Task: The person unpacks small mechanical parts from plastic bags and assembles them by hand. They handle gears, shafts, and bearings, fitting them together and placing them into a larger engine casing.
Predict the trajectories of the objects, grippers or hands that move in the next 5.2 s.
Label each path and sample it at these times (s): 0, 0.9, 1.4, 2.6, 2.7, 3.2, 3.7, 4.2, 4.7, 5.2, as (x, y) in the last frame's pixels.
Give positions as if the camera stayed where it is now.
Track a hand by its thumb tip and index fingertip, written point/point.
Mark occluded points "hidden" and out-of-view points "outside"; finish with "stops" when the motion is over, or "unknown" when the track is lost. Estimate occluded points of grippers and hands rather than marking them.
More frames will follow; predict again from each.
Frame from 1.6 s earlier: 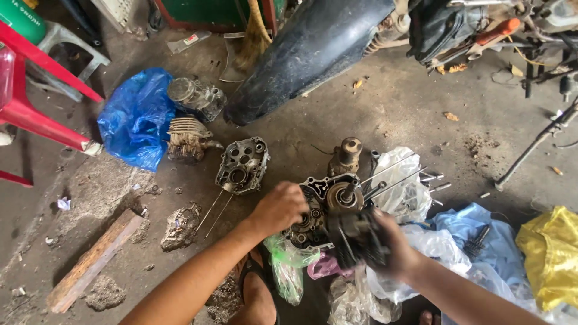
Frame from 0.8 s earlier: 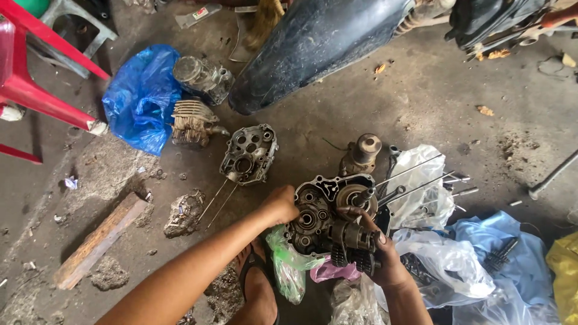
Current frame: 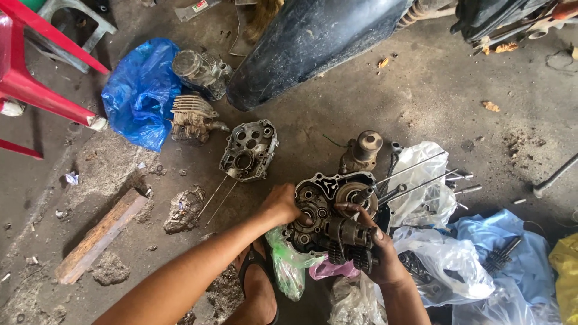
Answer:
left hand: (312, 222)/(290, 194) (303, 215)/(290, 194) (304, 220)/(291, 199) (302, 214)/(288, 199) (302, 212)/(288, 197) (307, 217)/(290, 196) (310, 225)/(291, 197) (307, 212)/(289, 196) (300, 214)/(290, 189) (296, 215)/(290, 196)

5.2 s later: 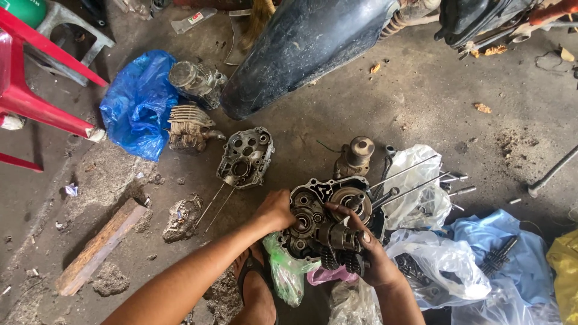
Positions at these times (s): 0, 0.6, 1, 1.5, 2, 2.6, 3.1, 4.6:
transmission gear and shaft cluster: (340, 244) (341, 245) (367, 254) (443, 217) (427, 210) (457, 218) (447, 209) (413, 202)
engine crankcase half with crankshaft and long studs: (329, 218) (329, 219) (330, 219) (333, 218) (327, 220) (335, 215) (332, 217) (326, 231)
left hand: (293, 221)/(287, 202) (299, 225)/(288, 202) (304, 227)/(283, 197) (300, 231)/(278, 243) (285, 229)/(283, 234) (288, 224)/(290, 232) (288, 234)/(286, 233) (285, 252)/(283, 265)
right hand: (365, 238)/(330, 208) (366, 238)/(330, 208) (398, 239)/(354, 216) (487, 211)/(425, 192) (473, 203)/(425, 186) (517, 215)/(450, 190) (510, 202)/(433, 174) (452, 190)/(409, 180)

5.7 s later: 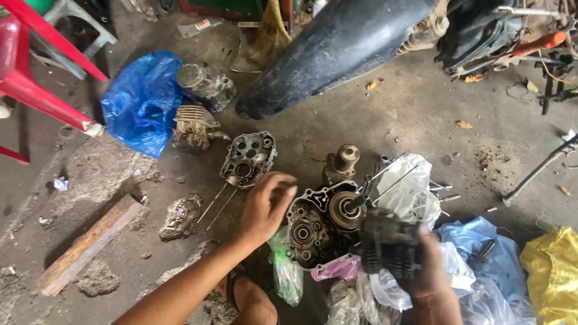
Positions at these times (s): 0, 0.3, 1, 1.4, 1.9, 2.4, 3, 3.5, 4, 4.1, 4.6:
transmission gear and shaft cluster: (390, 245) (342, 244) (324, 224) (320, 218) (316, 222) (318, 222) (317, 220) (319, 217) (315, 214) (316, 215) (324, 207)
left hand: (292, 189)/(291, 181) (330, 214)/(329, 211) (311, 219)/(326, 196) (310, 214)/(320, 189) (302, 215)/(322, 200) (302, 215)/(321, 197) (296, 213)/(322, 198) (300, 209)/(324, 193) (299, 209)/(323, 192) (302, 211)/(324, 195) (317, 206)/(331, 183)
right hand: (430, 225)/(385, 214) (355, 217)/(330, 222) (338, 212)/(327, 207) (329, 226)/(324, 215) (317, 229)/(325, 218) (317, 227)/(319, 218) (312, 228)/(316, 217) (315, 224)/(320, 215) (318, 222)/(319, 217) (320, 223)/(320, 217) (335, 212)/(331, 209)

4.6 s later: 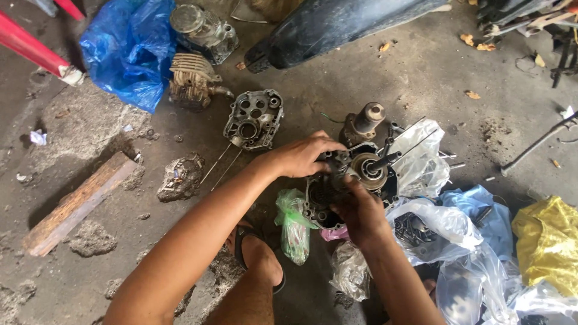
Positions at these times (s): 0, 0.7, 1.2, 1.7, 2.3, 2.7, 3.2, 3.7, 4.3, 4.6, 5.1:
transmission gear and shaft cluster: (338, 175) (329, 185) (331, 187) (328, 187) (325, 186) (325, 186) (324, 184) (326, 181) (327, 183) (336, 178) (346, 181)
left hand: (330, 174)/(346, 151) (316, 176)/(338, 163) (321, 182)/(340, 167) (319, 182)/(337, 164) (315, 184)/(327, 162) (313, 184)/(327, 163) (312, 182)/(328, 163) (316, 180)/(331, 157) (315, 180)/(332, 161) (321, 173)/(338, 158) (316, 177)/(335, 148)
right hand: (350, 181)/(344, 178) (331, 193)/(334, 186) (330, 196)/(335, 184) (328, 197)/(328, 188) (325, 198)/(331, 184) (324, 198)/(334, 184) (327, 196)/(328, 186) (331, 193)/(332, 185) (327, 194)/(330, 186) (334, 192)/(338, 185) (342, 200)/(339, 189)

